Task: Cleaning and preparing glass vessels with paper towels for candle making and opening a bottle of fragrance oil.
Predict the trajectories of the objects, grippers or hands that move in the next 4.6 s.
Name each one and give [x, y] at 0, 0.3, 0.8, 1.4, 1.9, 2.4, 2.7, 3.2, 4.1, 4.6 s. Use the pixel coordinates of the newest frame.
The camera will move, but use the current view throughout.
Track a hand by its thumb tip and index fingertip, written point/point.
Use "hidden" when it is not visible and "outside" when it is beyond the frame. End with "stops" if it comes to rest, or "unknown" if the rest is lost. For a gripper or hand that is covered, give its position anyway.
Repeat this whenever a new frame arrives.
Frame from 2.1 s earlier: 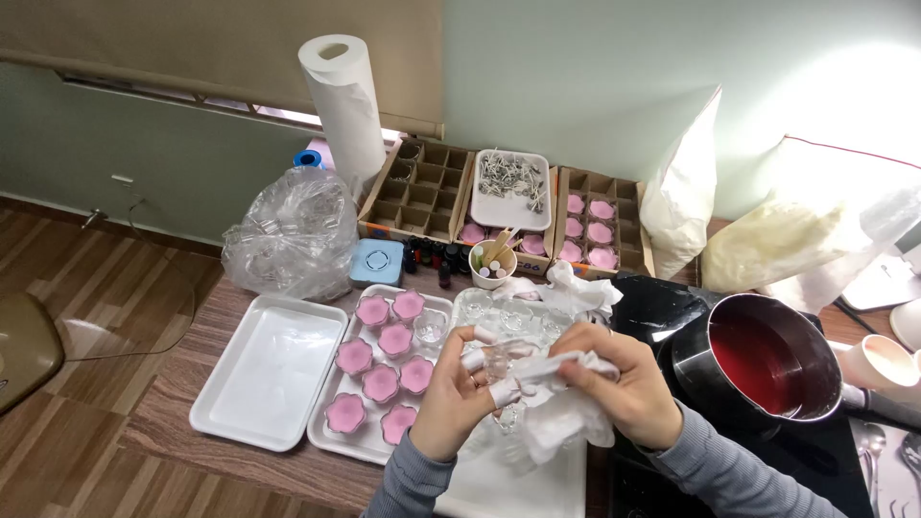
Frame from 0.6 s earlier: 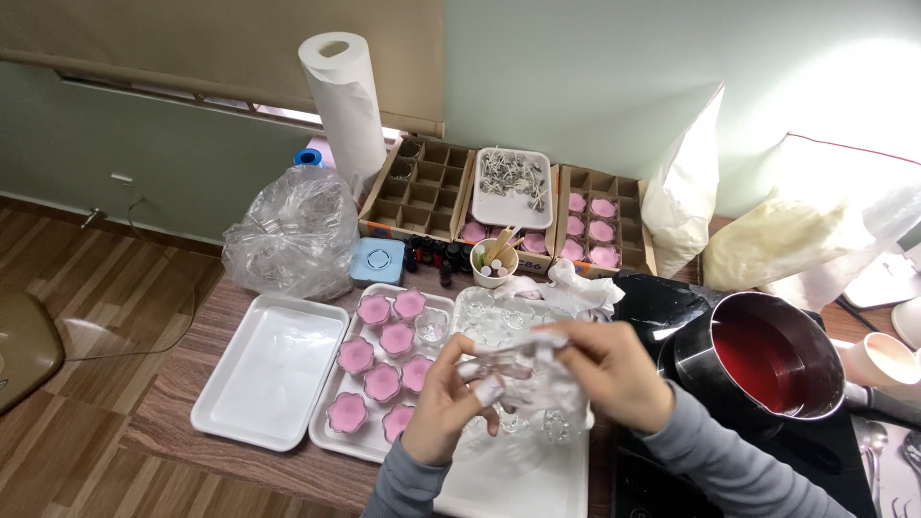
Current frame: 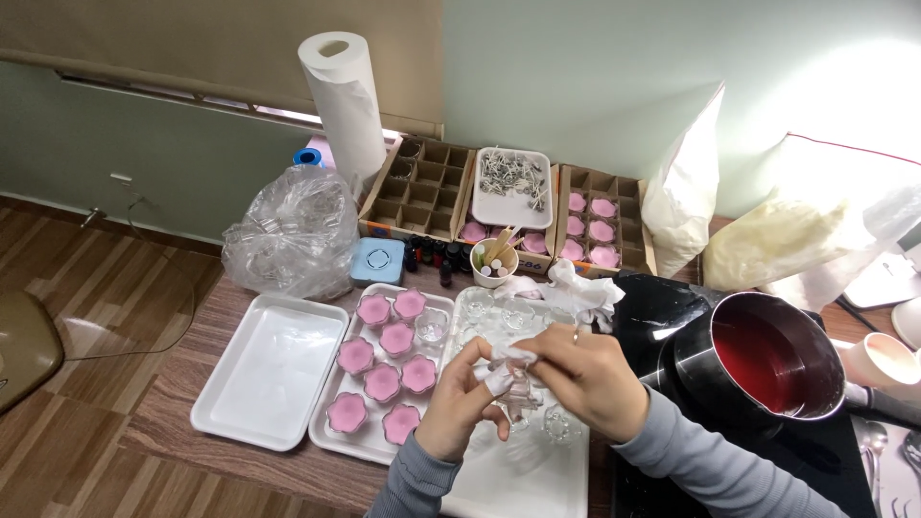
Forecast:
crumpled white paper towel: [524, 360] [526, 359] [567, 410] [526, 406] [493, 473] [463, 486] [461, 475] [514, 411] [504, 340] [505, 315]
small clear glass vessel: [515, 386] [499, 363] [509, 355] [498, 391] [482, 447] [454, 462] stops
left hand: [507, 374]/[505, 365] [497, 366]/[489, 349] [500, 374]/[489, 353] [500, 417]/[477, 380] [450, 426]/[466, 384] [452, 413]/[466, 372] [447, 413]/[465, 368] [485, 421]/[482, 367] [484, 358]/[492, 339] [492, 360]/[453, 285]
right hand: [533, 362]/[519, 344] [549, 371]/[520, 351] [546, 369]/[515, 362] [551, 418]/[520, 399] [513, 482]/[510, 472] [479, 493]/[476, 485] [483, 482]/[479, 475] [514, 401]/[487, 387] [531, 342]/[536, 267] [550, 317]/[541, 263]

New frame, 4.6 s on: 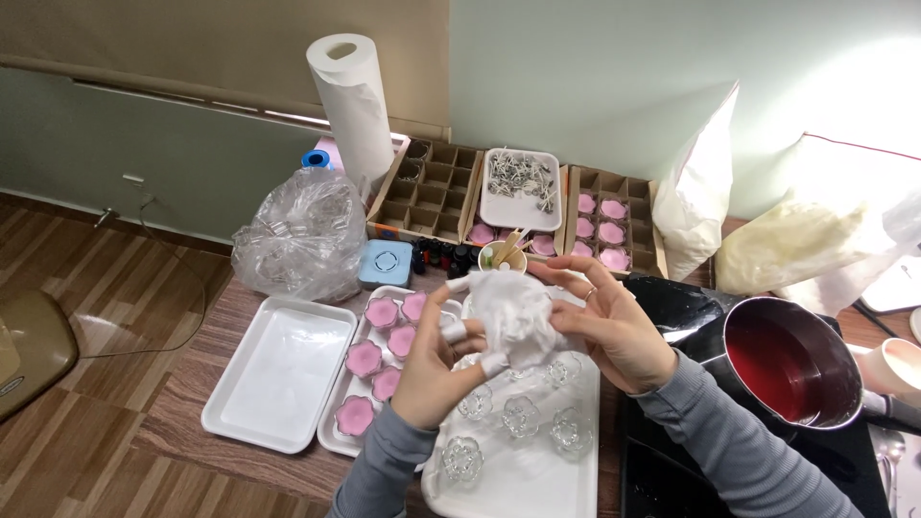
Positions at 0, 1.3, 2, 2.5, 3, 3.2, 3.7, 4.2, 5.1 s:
crumpled white paper towel: [512, 317] [525, 273] [482, 202] [464, 185] [462, 187] [459, 185] [462, 184] [481, 181] [556, 351]
small clear glass vessel: hidden hidden hidden hidden hidden hidden [430, 162] [450, 176] [510, 379]
left hand: [498, 362]/[461, 285] [461, 263]/[452, 252] [408, 183]/[400, 183] [410, 182]/[410, 176] [420, 180]/[420, 182] [415, 178]/[410, 177] [421, 161]/[422, 163] [433, 161]/[442, 173] [539, 412]/[507, 345]
right hand: [557, 320]/[550, 265] [539, 233]/[509, 235] [489, 168]/[484, 164] [462, 156]/[460, 154] [462, 158]/[458, 157] [461, 156]/[457, 155] [464, 154]/[460, 153] [494, 150]/[489, 146] [573, 349]/[568, 329]

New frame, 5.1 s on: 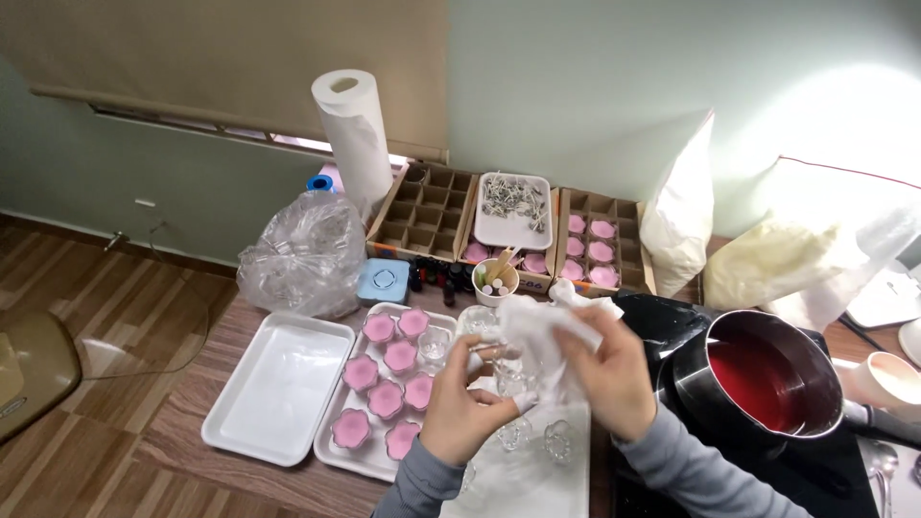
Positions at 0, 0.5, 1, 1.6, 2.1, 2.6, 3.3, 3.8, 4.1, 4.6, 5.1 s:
crumpled white paper towel: [547, 345] [540, 410] [537, 405] [540, 413] [555, 425] [554, 425] [549, 422] [535, 439] [541, 426] [522, 421] [535, 430]
small clear glass vessel: [502, 370] [514, 409] [508, 400] [508, 401] [525, 408] [523, 410] [516, 408] [508, 414] [511, 412] [506, 415] [502, 405]
left hand: [530, 399]/[499, 338] [531, 440]/[536, 395] [524, 424]/[509, 372] [517, 430]/[506, 375] [503, 423]/[527, 380] [514, 421]/[532, 379] [503, 428]/[520, 390] [511, 432]/[517, 399] [510, 428]/[514, 397] [497, 416]/[516, 405] [507, 425]/[507, 382]
right hand: [562, 342]/[558, 325] [563, 439]/[539, 426] [536, 436]/[521, 408] [535, 432]/[532, 415] [541, 435]/[522, 403] [538, 424]/[527, 403] [545, 433]/[520, 402] [542, 459]/[517, 437] [538, 449]/[527, 442] [546, 439]/[522, 429] [538, 446]/[528, 415]

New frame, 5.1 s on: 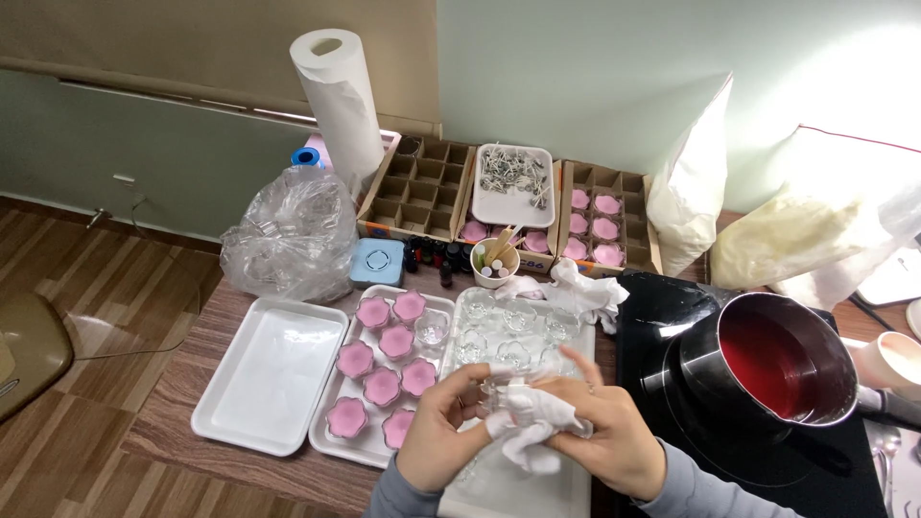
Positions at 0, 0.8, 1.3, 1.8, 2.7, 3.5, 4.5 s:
crumpled white paper towel: [535, 422] [539, 420] [571, 417] [534, 377] [546, 380] [550, 392] [559, 415]
small clear glass vessel: [501, 396] [504, 401] [527, 401] [498, 394] [514, 406] [518, 410] [510, 415]
left hand: [506, 417]/[505, 371] [521, 423]/[519, 368] [505, 419]/[520, 394] [503, 403]/[496, 371] [520, 425]/[519, 386] [544, 438]/[527, 383] [518, 447]/[492, 386]
right hand: [540, 439]/[528, 406] [538, 443]/[521, 404] [555, 408]/[533, 395] [578, 383]/[530, 357] [549, 385]/[541, 375] [548, 402]/[542, 376] [552, 389]/[541, 378]

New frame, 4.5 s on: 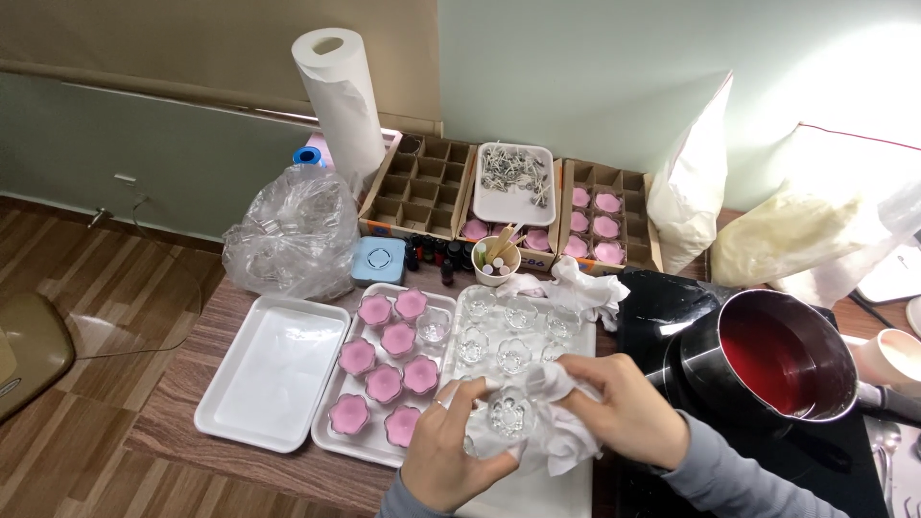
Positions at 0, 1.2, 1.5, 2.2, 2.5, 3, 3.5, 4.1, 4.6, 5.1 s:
crumpled white paper towel: [558, 414] [536, 328] [492, 228] [421, 141] [419, 138] [420, 137] hidden hidden hidden hidden
small clear glass vessel: [509, 414] [508, 461] stops
left hand: [517, 446]/[491, 385] [483, 431]/[483, 377] [417, 217]/[408, 196] [399, 165]/[398, 165] [400, 152]/[404, 157] [409, 148]/[411, 155] [417, 151]/[414, 152] [416, 148]/[419, 154] [412, 146]/[413, 153] [410, 152]/[409, 149]
right hand: [551, 388]/[540, 378] [544, 328]/[530, 311] [506, 222]/[490, 205] [419, 138]/[420, 144] [419, 137]/[414, 121] [420, 135]/[416, 122] [421, 133]/[419, 123] [428, 137]/[425, 132] stops

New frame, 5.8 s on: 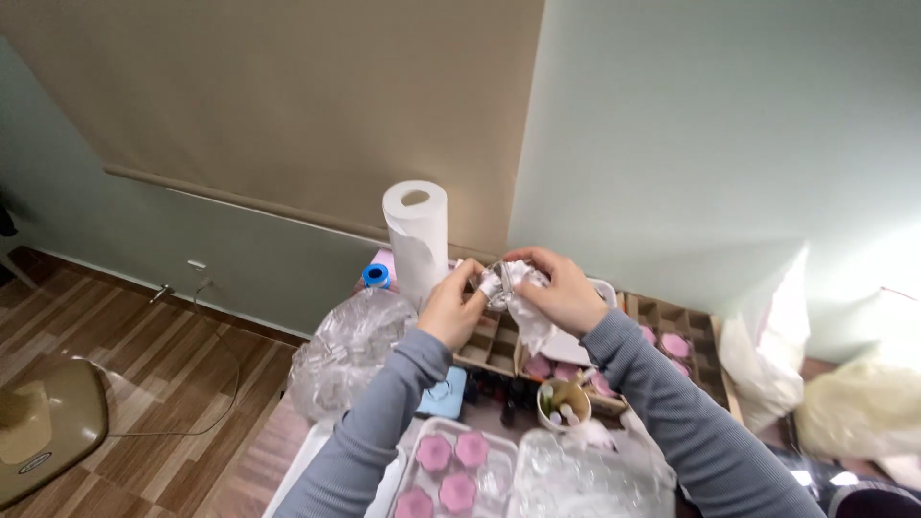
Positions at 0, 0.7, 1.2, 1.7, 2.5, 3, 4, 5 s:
crumpled white paper towel: [527, 302] outside outside outside outside outside outside outside
small clear glass vessel: [498, 282] outside outside outside outside outside outside outside
left hand: [490, 286]/[490, 281] outside outside outside outside outside outside outside
right hand: [521, 284]/[509, 258] outside outside outside outside outside outside outside

